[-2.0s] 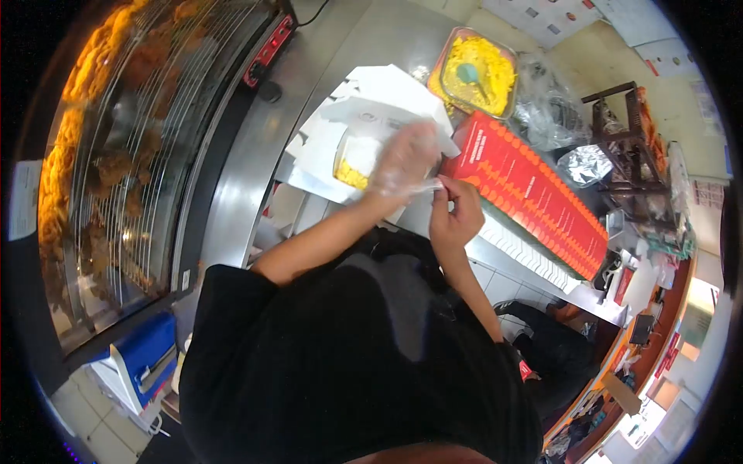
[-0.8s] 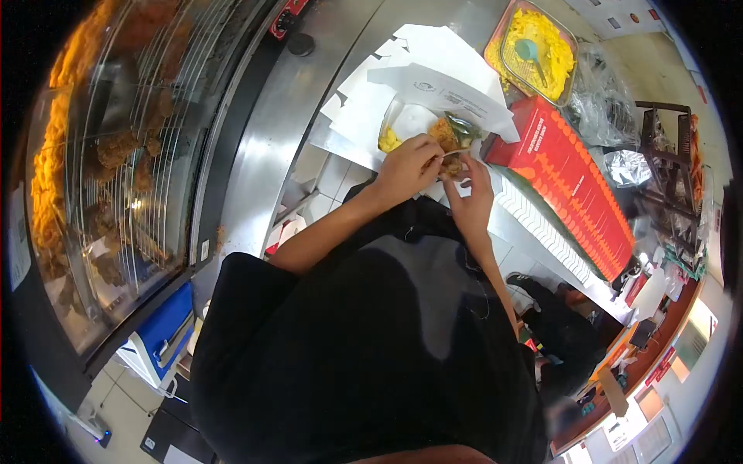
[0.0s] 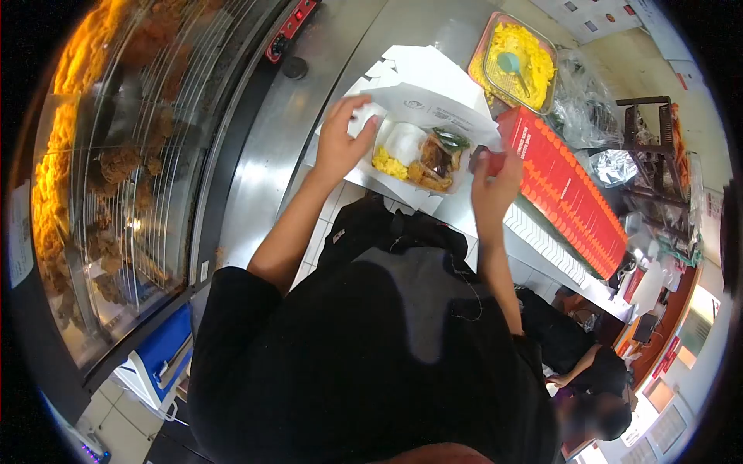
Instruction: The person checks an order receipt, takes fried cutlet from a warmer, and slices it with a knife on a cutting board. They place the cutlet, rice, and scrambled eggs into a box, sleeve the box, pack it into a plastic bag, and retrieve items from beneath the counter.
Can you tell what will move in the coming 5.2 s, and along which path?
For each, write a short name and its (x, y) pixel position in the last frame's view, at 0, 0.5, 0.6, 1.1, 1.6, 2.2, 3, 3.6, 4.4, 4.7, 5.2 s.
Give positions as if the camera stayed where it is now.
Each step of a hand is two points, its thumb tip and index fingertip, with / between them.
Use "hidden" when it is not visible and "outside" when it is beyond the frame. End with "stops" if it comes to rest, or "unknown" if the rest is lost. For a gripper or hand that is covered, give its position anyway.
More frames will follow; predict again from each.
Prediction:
orange Mang Katsu takeout box: (418, 151) (424, 151) (424, 154) (435, 157) (433, 156) (427, 161) (425, 163) (429, 159) (461, 167) (458, 165) (450, 163)
left hand: (377, 115)/(373, 97) (404, 122)/(407, 104) (405, 116)/(406, 102) (412, 98)/(419, 88) (423, 101)/(426, 94) (380, 163)/(377, 142) (383, 153)/(375, 141) (387, 182)/(412, 161) (435, 188)/(450, 182) (437, 187)/(448, 181) (431, 186)/(440, 178)
right hand: (481, 152)/(496, 143) (465, 145)/(469, 142) (464, 140)/(472, 140) (484, 122)/(484, 112) (475, 115)/(473, 107) (457, 182)/(464, 170) (458, 172)/(459, 168) (449, 198)/(447, 178) (626, 287)/(621, 285) (620, 286)/(617, 283) (610, 301)/(608, 299)

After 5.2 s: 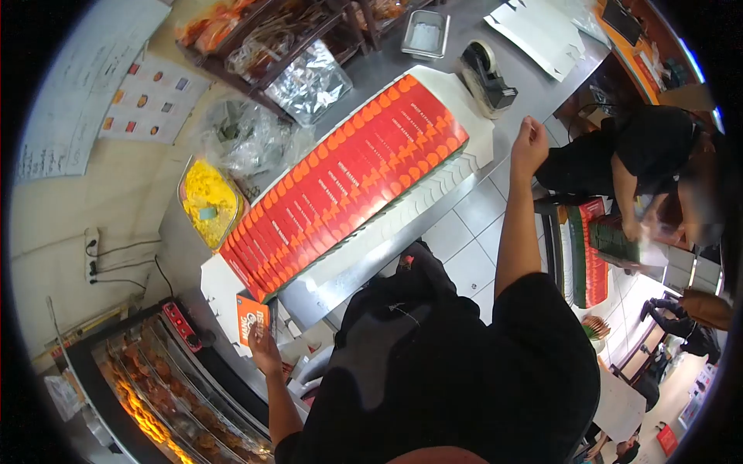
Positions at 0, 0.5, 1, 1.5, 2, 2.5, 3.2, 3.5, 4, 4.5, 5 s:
orange Mang Katsu takeout box: (253, 321) (246, 326) (248, 328) (252, 325) (246, 347) (235, 357) (240, 332) (243, 329) (251, 320) (255, 320) (246, 316)
white paper order receipt: outside outside outside outside outside (246, 394) (236, 334) (241, 331) (250, 314) (250, 317) (248, 311)
left hand: (268, 335)/(265, 327) (265, 339)/(252, 330) (265, 342)/(255, 335) (268, 342)/(256, 331) outside (239, 382)/(242, 385) (249, 342)/(239, 334) (258, 322)/(245, 312) (256, 318)/(249, 308) (258, 314)/(252, 306) (260, 315)/(246, 302)
right hand: (524, 119)/(523, 120) (281, 330)/(268, 302) (266, 331)/(254, 308) (271, 325)/(261, 310) (260, 348)/(247, 341) (231, 360)/(231, 349) (252, 315)/(254, 304) (273, 324)/(274, 316) (509, 78)/(513, 79) (520, 84)/(511, 84) (504, 133)/(504, 125)

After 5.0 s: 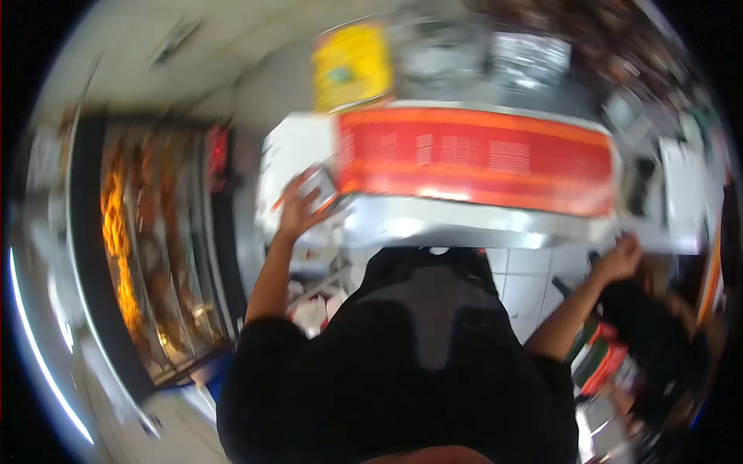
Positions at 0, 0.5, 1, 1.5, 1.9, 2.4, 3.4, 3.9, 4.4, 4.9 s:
orange Mang Katsu takeout box: (308, 197) (278, 225) (283, 225) (288, 222) (289, 227) (433, 307) (680, 264) (687, 201) (651, 214) (650, 215)
white paper order receipt: (311, 194) (274, 228) (277, 228) (284, 223) (290, 222) (442, 298) (686, 268) (693, 200) (656, 210) (653, 214)
flat red, green and white carton blanks: (681, 191) (681, 191) (681, 191) (681, 191) (681, 191) (681, 191) (681, 191) (681, 191) (680, 188) (717, 178)
left hand: (321, 205)/(316, 184) (293, 233)/(294, 218) (295, 231)/(295, 216) (294, 243)/(295, 220) (298, 242)/(298, 215) (448, 325)/(463, 293) (679, 284)/(693, 268) (695, 215)/(699, 190) (666, 220)/(667, 195) (709, 223)/(708, 213)
right hand: (625, 233)/(628, 228) (305, 222)/(300, 203) (304, 218)/(301, 194) (318, 214)/(323, 213) (356, 243)/(363, 237) (545, 346)/(546, 345) (668, 390)/(672, 380) (684, 290)/(682, 288) (693, 234)/(691, 236) unknown

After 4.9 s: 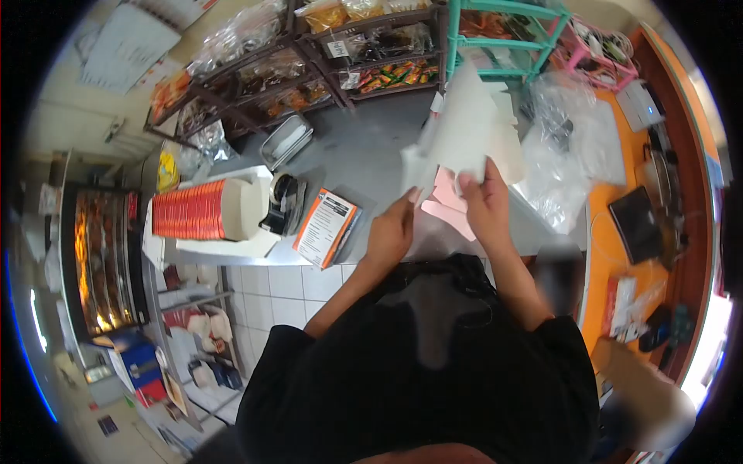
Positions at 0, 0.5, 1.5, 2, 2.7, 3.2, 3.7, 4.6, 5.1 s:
flat red, green and white carton blanks: (455, 133) (287, 266) (389, 409) hidden hidden hidden hidden hidden (387, 412)
clear plastic carrier bag: hidden hidden hidden (552, 193) (563, 200) (564, 198) (617, 163) (534, 178) (514, 227)
left hand: (410, 213)/(408, 198) (284, 358)/(300, 347) (374, 386)/(376, 388) (433, 221)/(427, 214) (565, 196)/(564, 176) (562, 214)/(563, 185) (563, 135)/(585, 139) (505, 136)/(514, 145) (535, 221)/(535, 215)
right hand: (451, 189)/(462, 154) (427, 305)/(404, 281) (478, 216)/(475, 204) (552, 187)/(557, 180) (569, 183)/(570, 185) (577, 193)/(581, 192) (674, 165)/(668, 165) (583, 185)/(580, 187) (527, 234)/(517, 203)

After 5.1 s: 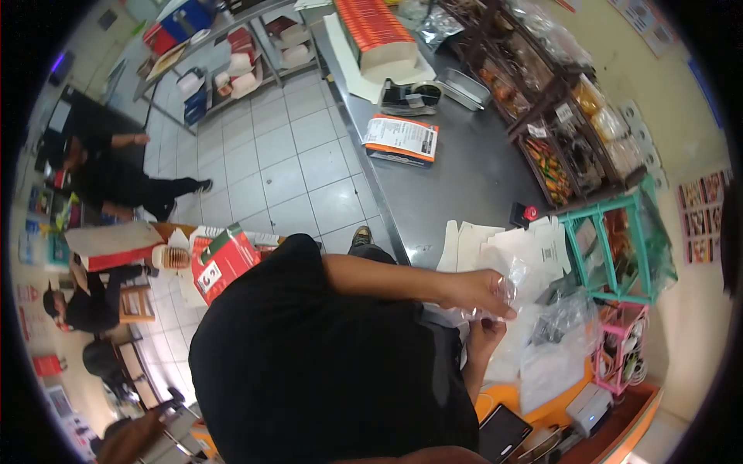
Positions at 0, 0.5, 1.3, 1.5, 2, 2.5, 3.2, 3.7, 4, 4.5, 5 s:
clear plastic carrier bag: (478, 304) (474, 286) (352, 199) (318, 205) (333, 254) (329, 247) (360, 243) (324, 211) (319, 221) (311, 192) (297, 124)
left hand: (510, 307)/(511, 308) (497, 242)/(496, 248) (254, 137)/(279, 123) (227, 166)/(236, 163) (303, 231)/(304, 230) (312, 232)/(307, 238) (313, 229)/(305, 231) (298, 189)/(298, 188) (277, 198)/(279, 183) (253, 225)/(258, 210) (259, 207)/(259, 197)
right hand: (478, 317)/(498, 299) (519, 330)/(518, 324) (413, 242)/(414, 206) (385, 213)/(380, 208) (340, 228)/(345, 234) (320, 238)/(333, 246) (406, 219)/(396, 218) (328, 242)/(355, 215) (356, 231)/(362, 212) (349, 242)/(342, 216) (324, 220)/(321, 197)

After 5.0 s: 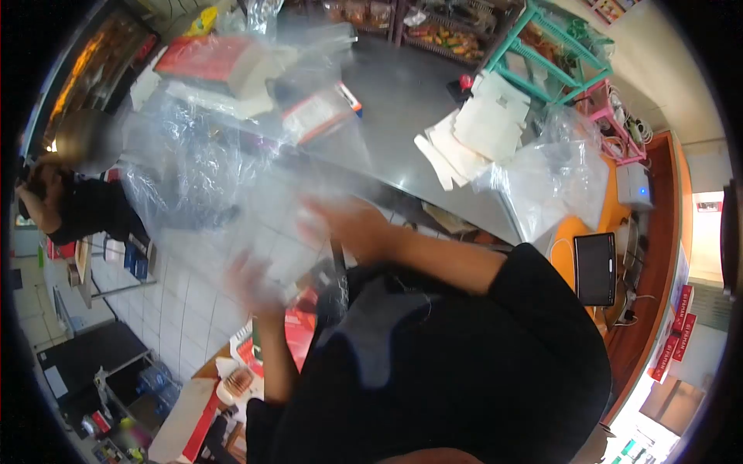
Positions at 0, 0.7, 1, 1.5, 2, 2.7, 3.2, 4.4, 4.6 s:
clear plastic carrier bag: (232, 174) (348, 222) (359, 222) (361, 221) (391, 244) (365, 246) (376, 231) (392, 219) (385, 223)
left hand: (266, 270)/(258, 263) (313, 242)/(303, 233) (345, 251)/(344, 242) (362, 262)/(356, 239) (363, 264)/(377, 246) (355, 272)/(355, 275) (382, 265)/(370, 251) (388, 211)/(383, 206) (387, 211)/(382, 204)
right hand: (335, 220)/(314, 204) (398, 182)/(394, 157) (408, 214)/(402, 205) (440, 266)/(442, 263) (430, 315)/(424, 316) (415, 342)/(416, 341) (411, 349)/(413, 347) (334, 298)/(337, 298) (344, 299)/(346, 299)

